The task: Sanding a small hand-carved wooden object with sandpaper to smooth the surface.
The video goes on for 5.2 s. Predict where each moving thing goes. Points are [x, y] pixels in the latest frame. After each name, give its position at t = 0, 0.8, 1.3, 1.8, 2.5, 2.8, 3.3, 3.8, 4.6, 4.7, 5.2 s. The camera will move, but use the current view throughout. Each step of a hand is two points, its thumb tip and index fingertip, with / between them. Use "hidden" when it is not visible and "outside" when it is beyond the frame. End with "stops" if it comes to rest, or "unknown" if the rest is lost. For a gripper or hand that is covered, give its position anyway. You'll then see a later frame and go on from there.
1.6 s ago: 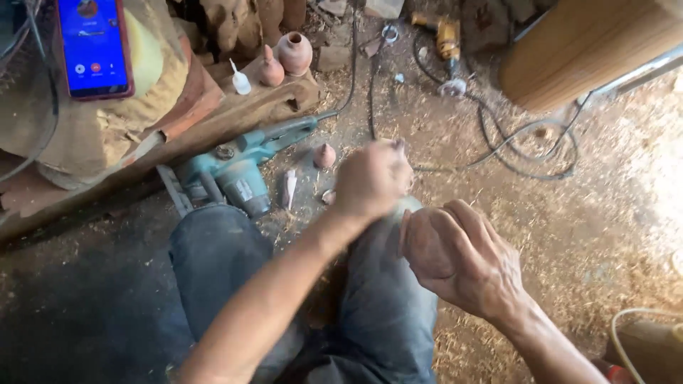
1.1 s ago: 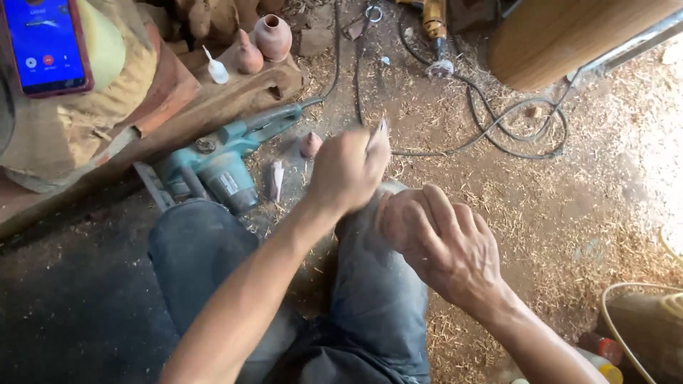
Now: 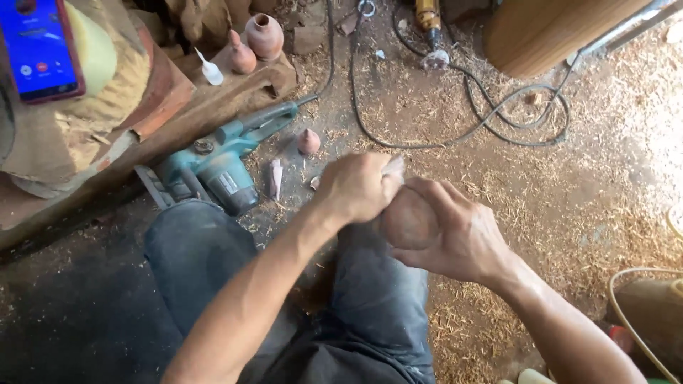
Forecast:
round wooden pot: [410, 219] [394, 215] [418, 234] [425, 199] [424, 198] [420, 209] [414, 220] [428, 232] [400, 232] [403, 237] [415, 200]
folded piece of sandpaper: [394, 166] [378, 165] [382, 229] [393, 186] [423, 140] [396, 178] [383, 209] [398, 225] [399, 175] [391, 177] [360, 185]
left hand: [395, 179]/[380, 185] [379, 176]/[369, 182] [388, 234]/[375, 246] [401, 194]/[391, 196] [417, 153]/[409, 161] [399, 185]/[393, 179] [387, 219]/[376, 226] [395, 245]/[387, 240] [382, 176]/[376, 184] [374, 128]/[369, 144] [357, 178]/[367, 169]
right hand: [393, 248]/[407, 179] [398, 232]/[388, 207] [402, 260]/[411, 196] [410, 209]/[427, 167] [409, 219]/[432, 164] [400, 234]/[417, 175] [398, 248]/[415, 189] [406, 261]/[428, 193] [394, 247]/[393, 236] [397, 262]/[406, 244] [404, 228]/[452, 179]

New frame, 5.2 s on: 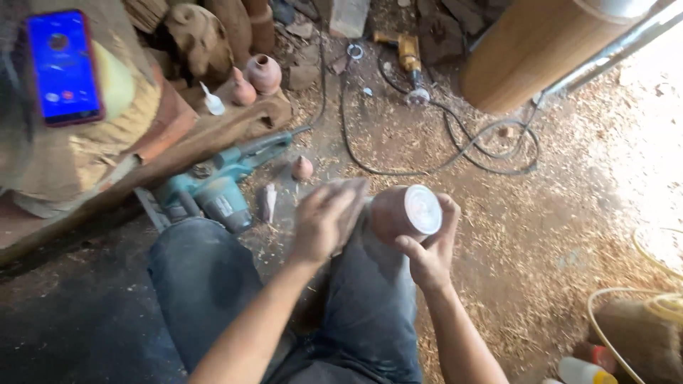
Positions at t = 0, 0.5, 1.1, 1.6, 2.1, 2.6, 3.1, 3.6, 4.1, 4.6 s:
folded piece of sandpaper: [353, 199] [389, 190] [412, 177] [389, 159] [389, 192] [380, 207] [392, 188] [389, 211] [388, 184] [397, 172]
left hand: [350, 192]/[360, 184] [399, 187]/[388, 200] [410, 176]/[399, 184] [403, 166]/[388, 176] [400, 190]/[391, 180] [392, 199]/[382, 202] [396, 181]/[383, 188] [396, 202]/[391, 195] [397, 182]/[391, 200] [398, 164]/[379, 182]
right hand: [394, 239]/[436, 194] [410, 210]/[430, 188] [412, 228]/[424, 188] [419, 176]/[416, 168] [418, 174]/[416, 169] [414, 189]/[411, 184] [396, 223]/[412, 181] [419, 204]/[424, 188] [409, 206]/[413, 188] [426, 205]/[423, 189]

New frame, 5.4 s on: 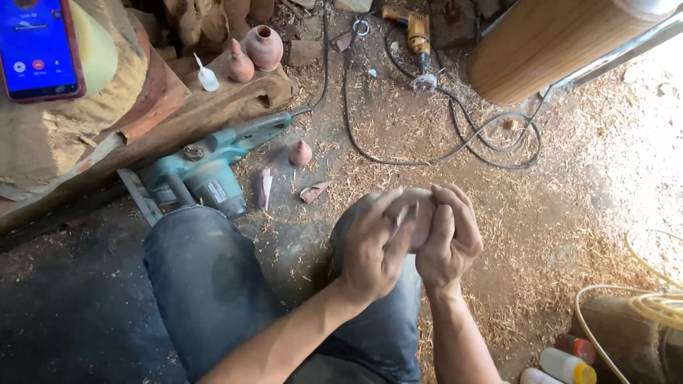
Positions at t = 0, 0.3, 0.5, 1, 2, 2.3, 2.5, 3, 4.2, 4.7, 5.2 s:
round wooden pot: [416, 218] [421, 219] [407, 228] [396, 238] [408, 255] [407, 245] [406, 244] [410, 232] [417, 234] [408, 232] [409, 220]
folded piece of sandpaper: [401, 215] [408, 216] [406, 182] [395, 202] [413, 232] [405, 211] [404, 204] [404, 226] [411, 218] [395, 201] [420, 232]
left hand: [412, 213]/[406, 218] [421, 216]/[406, 225] [405, 193]/[395, 198] [402, 195]/[388, 208] [418, 238]/[399, 238] [411, 206]/[388, 221] [405, 209]/[383, 220] [411, 219]/[400, 224] [422, 220]/[410, 204] [403, 203]/[394, 206] [421, 229]/[406, 233]
right hand: [444, 210]/[431, 189] [447, 215]/[435, 194] [428, 227]/[424, 189] [395, 242]/[405, 202] [434, 234]/[427, 219] [416, 241]/[423, 209] [424, 246]/[421, 209] [413, 241]/[415, 211] [448, 237]/[429, 205] [443, 225]/[429, 203] [442, 224]/[429, 202]

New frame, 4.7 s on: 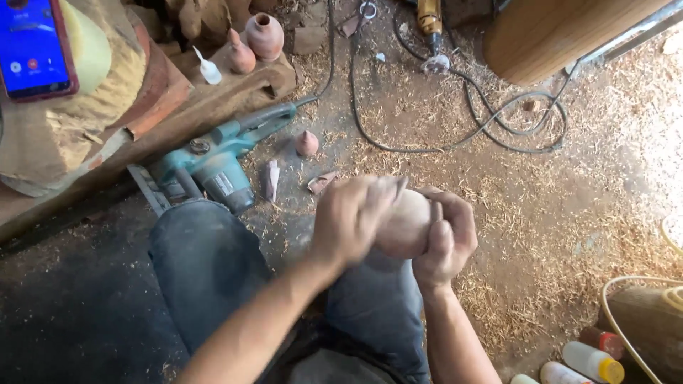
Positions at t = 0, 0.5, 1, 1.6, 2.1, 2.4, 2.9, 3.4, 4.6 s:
round wooden pot: [404, 224] [405, 212] [391, 228] [392, 218] [386, 222] [393, 213] [412, 221] [406, 224] [407, 217]
folded piece of sandpaper: [388, 192] [413, 224] [383, 188] [398, 233] [366, 257] [381, 174] [399, 204] [397, 201] [394, 196]
left hand: [396, 194]/[388, 197] [413, 222]/[399, 225] [378, 193]/[369, 204] [396, 227]/[392, 220] [376, 254]/[363, 242] [383, 174]/[361, 190] [406, 200]/[395, 205] [405, 190]/[396, 194] [396, 191]/[392, 193]
right hand: [439, 217]/[427, 193] [439, 216]/[427, 193] [421, 223]/[417, 197] [413, 219]/[413, 200] [416, 210]/[415, 190] [402, 234]/[414, 182] [424, 226]/[429, 190] [410, 232]/[420, 193] [419, 222]/[426, 190]

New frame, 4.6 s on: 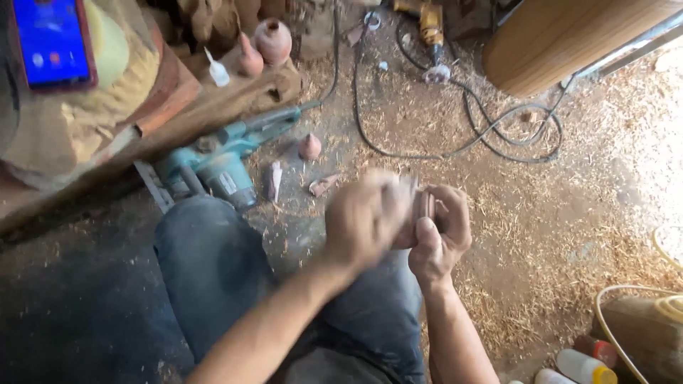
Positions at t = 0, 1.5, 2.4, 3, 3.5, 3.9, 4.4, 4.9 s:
round wooden pot: [412, 218] [400, 209] [398, 220] [407, 226] [416, 209] [413, 200] [400, 215] [399, 215]
folded piece of sandpaper: [401, 195] [386, 174] [399, 182] [373, 197] [401, 221] [412, 213] [393, 178] [395, 151]
left hand: [404, 190]/[399, 193] [399, 177]/[380, 186] [392, 184]/[385, 192] [387, 188]/[371, 207] [419, 210]/[392, 220] [417, 208]/[409, 177] [392, 172]/[381, 183] [392, 153]/[375, 167]
right hand: [424, 223]/[431, 192] [428, 190]/[428, 179] [424, 199]/[414, 194] [445, 208]/[427, 193] [446, 201]/[424, 186] [441, 198]/[428, 184] [431, 197]/[419, 185] [441, 210]/[417, 178]

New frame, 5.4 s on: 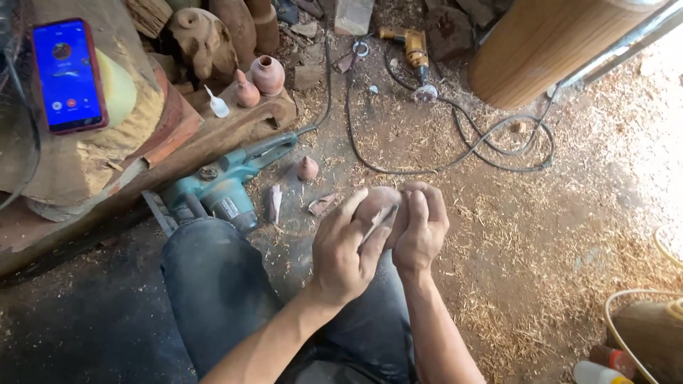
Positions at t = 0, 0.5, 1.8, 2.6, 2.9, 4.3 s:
round wooden pot: [383, 213] [381, 225] [397, 228] [391, 223] [390, 232] [389, 226]
folded piece of sandpaper: [379, 222] [389, 178] [381, 199] [377, 204] [390, 188] [375, 192]
left hand: [383, 215]/[377, 197] [391, 188]/[377, 192] [386, 203]/[381, 202] [395, 204]/[388, 194] [393, 191]/[379, 203] [388, 192]/[383, 187]
right hand: [413, 194]/[403, 186] [402, 202]/[395, 195] [406, 214]/[405, 198] [408, 205]/[403, 210] [392, 216]/[404, 204] [406, 211]/[396, 199]

